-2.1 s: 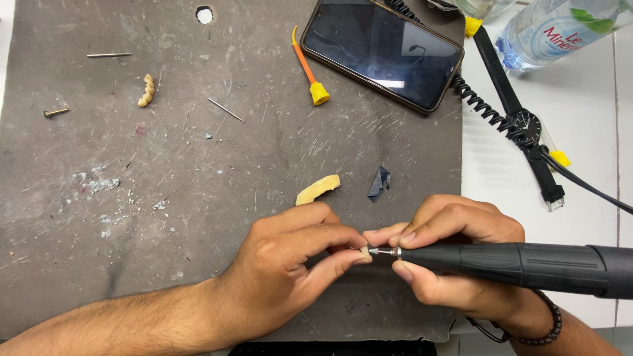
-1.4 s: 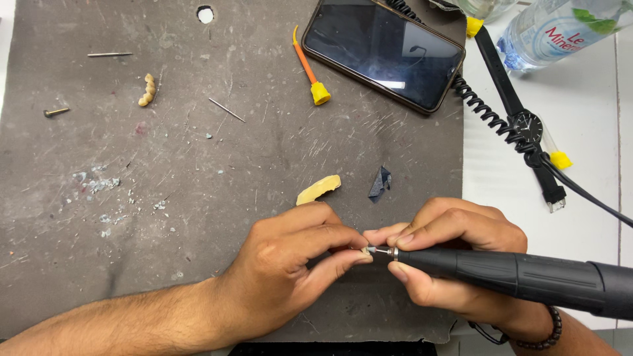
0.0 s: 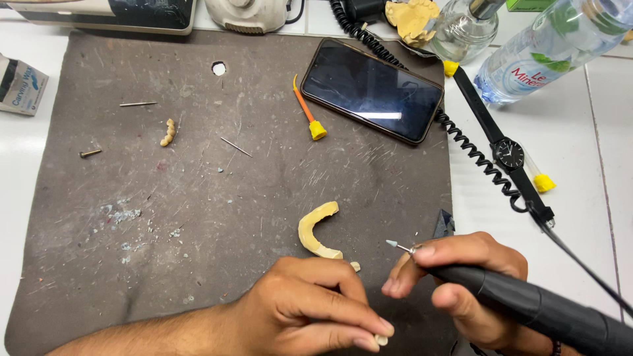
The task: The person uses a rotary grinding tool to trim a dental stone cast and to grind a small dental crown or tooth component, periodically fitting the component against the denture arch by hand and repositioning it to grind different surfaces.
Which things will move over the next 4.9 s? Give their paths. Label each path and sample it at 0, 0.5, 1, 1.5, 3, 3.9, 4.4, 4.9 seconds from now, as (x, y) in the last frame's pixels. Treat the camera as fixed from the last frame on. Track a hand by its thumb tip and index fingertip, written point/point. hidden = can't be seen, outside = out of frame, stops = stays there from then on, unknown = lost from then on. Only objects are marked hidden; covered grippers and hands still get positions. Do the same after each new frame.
black rotary grinding handpiece: (534, 307) (500, 334) (523, 318) (513, 311) (494, 310) stops
small ivory dental crown: (381, 339) (374, 313) (364, 286) (360, 281) stops
left hand: (367, 347)/(382, 328) (361, 322)/(378, 306) (357, 295)/(356, 280) (356, 291)/(355, 275) (346, 290)/(349, 274) stops
right hand: (445, 290)/(424, 252) (388, 316)/(414, 275) (402, 300)/(405, 276) (393, 302)/(398, 279) (378, 301)/(386, 279) stops

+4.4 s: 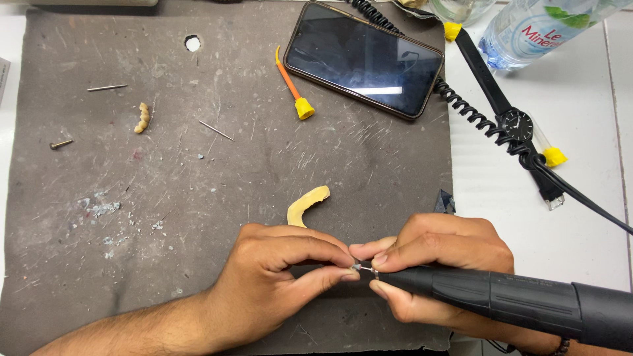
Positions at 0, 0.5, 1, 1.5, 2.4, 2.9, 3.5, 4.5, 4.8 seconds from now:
black rotary grinding handpiece: (494, 296) (496, 295) (498, 294) (532, 268) (521, 272) (522, 307) (522, 307) (494, 316) (490, 318)
small ivory dental crown: (353, 268) (353, 267) (354, 267) (355, 286) (354, 281) (346, 258) (349, 263) stops
left hand: (344, 274)/(346, 259) (344, 275)/(347, 259) (343, 276)/(347, 261) (345, 289)/(350, 284) (339, 281)/(354, 275) (328, 258)/(343, 251) (332, 265)/(353, 259) (337, 270)/(353, 261) (336, 269)/(351, 260)
right hand: (378, 287)/(386, 265) (376, 284)/(382, 262) (376, 281)/(385, 262) (416, 258)/(416, 236) (414, 266)/(415, 240) (403, 303)/(407, 272) (402, 299)/(405, 269) (382, 288)/(394, 266) (375, 290)/(385, 262)

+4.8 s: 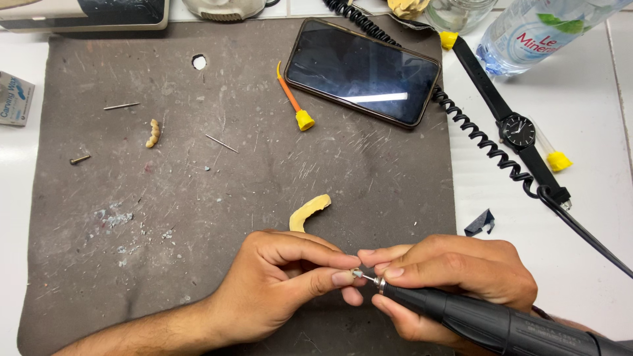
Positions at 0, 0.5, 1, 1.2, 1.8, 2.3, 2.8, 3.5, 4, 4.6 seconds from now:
black rotary grinding handpiece: (494, 325) (494, 324) (529, 303) (513, 308) (496, 313) (499, 313) (498, 313) (526, 271) (529, 275) (520, 280)
small ivory dental crown: (356, 273) (354, 272) (354, 270) (356, 270) (355, 268) (356, 269) (355, 270) (358, 282) (360, 291) (350, 272)
left hand: (341, 276)/(355, 267) (339, 278)/(353, 271) (339, 273)/(355, 269) (342, 274)/(358, 270) (344, 273)/(358, 268) (344, 275)/(358, 269) (344, 274)/(358, 269) (345, 333)/(363, 327) (341, 294)/(363, 282) (334, 268)/(354, 267)
right hand: (379, 297)/(387, 268) (376, 295)/(388, 268) (409, 291)/(415, 263) (393, 294)/(402, 271) (379, 289)/(388, 268) (381, 290)/(391, 267) (380, 290)/(390, 267) (423, 255)/(428, 237) (419, 259)/(426, 236) (411, 264)/(417, 241)

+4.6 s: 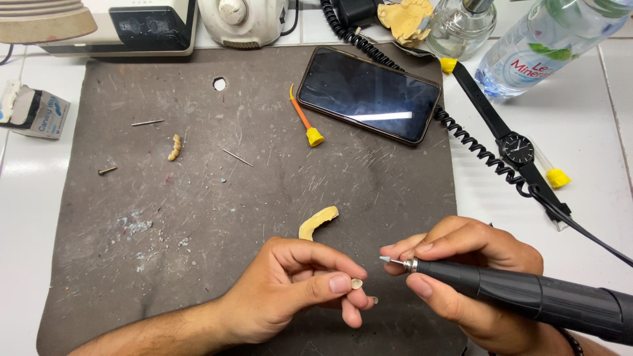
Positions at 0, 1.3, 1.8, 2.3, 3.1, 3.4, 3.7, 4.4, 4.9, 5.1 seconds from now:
black rotary grinding handpiece: (524, 294) (498, 329) (499, 329) (541, 309) (533, 287) (535, 289) (533, 290) stops
small ivory dental crown: (356, 284) (359, 291) (360, 293) (361, 307) (364, 322) (360, 315) (359, 312) (351, 279) (355, 285) (356, 286)
left hand: (340, 279)/(360, 279) (345, 289)/(361, 282) (347, 290)/(362, 286) (346, 302)/(365, 303) (346, 316)/(364, 316) (346, 306)/(365, 308) (344, 308)/(361, 304) (338, 281)/(358, 273) (342, 283)/(363, 280) (342, 286)/(362, 280)
right hand: (416, 277)/(422, 254) (385, 305)/(398, 290) (385, 309)/(394, 293) (424, 303)/(428, 279) (438, 272)/(442, 251) (436, 273)/(440, 251) (438, 279)/(441, 256) (434, 281)/(439, 256) (434, 281)/(439, 256) (433, 285)/(436, 260)

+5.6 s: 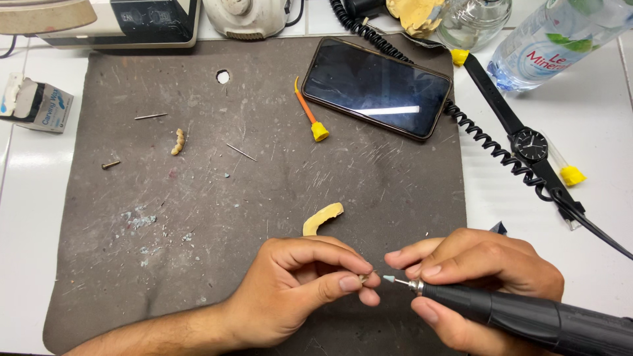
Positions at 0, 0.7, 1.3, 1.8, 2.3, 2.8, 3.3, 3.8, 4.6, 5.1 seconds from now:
black rotary grinding handpiece: (529, 316) (516, 313) (503, 318) (478, 188) (400, 191) (391, 193) stops
small ivory dental crown: (362, 279) (363, 272) (362, 272) (364, 280) hidden hidden hidden (367, 185) (389, 207) (403, 222)
yellow dental arch stone cast: (311, 225) (311, 225) (311, 225) (311, 225) (311, 225) (311, 225) (311, 225) (313, 220) (313, 218) (338, 238)
left hand: (350, 280)/(365, 272) (351, 272)/(365, 266) (350, 275)/(363, 268) (350, 281)/(366, 276) outside (338, 231)/(340, 212) (357, 280)/(371, 253) (326, 268)/(333, 232) (313, 180)/(346, 167) (356, 266)/(366, 199)
right hand: (420, 300)/(430, 272) (395, 296)/(401, 272) (387, 294)/(395, 272) (431, 237)/(435, 221) (396, 233)/(402, 179) (396, 227)/(404, 177) (371, 283)/(371, 264) (406, 211)/(413, 202) (389, 218)/(381, 209) (418, 229)/(409, 210)

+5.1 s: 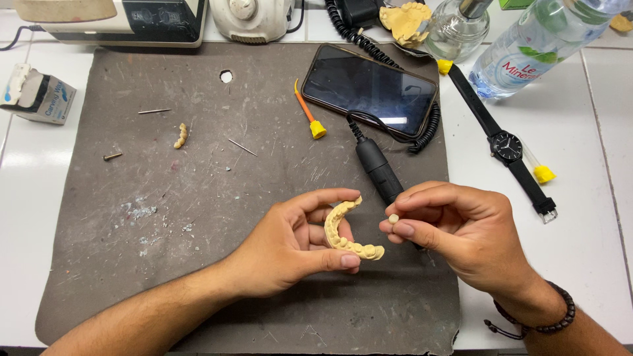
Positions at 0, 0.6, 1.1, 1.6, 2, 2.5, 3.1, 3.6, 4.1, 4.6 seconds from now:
small ivory dental crown: (394, 219) (386, 234) (360, 255) (360, 258) (368, 262) (377, 266) (374, 270) (373, 280) stops
yellow dental arch stone cast: (332, 232) (337, 241) (336, 241) (336, 242) (336, 247) (363, 268) (364, 274) (365, 282) stops
left hand: (349, 260)/(358, 198) (354, 275)/(360, 210) (353, 272)/(354, 213) (354, 276)/(355, 214) (353, 280)/(356, 217) (363, 287)/(361, 225) (355, 284)/(359, 247) (357, 292)/(355, 260) stops
right hand: (407, 227)/(399, 208) (400, 241)/(393, 230) (375, 265)/(367, 251) (376, 270)/(365, 256) (374, 282)/(368, 263) (388, 284)/(383, 253) (373, 297)/(382, 260) (371, 306)/(382, 257) (369, 304)/(380, 266) (368, 308)/(380, 264)

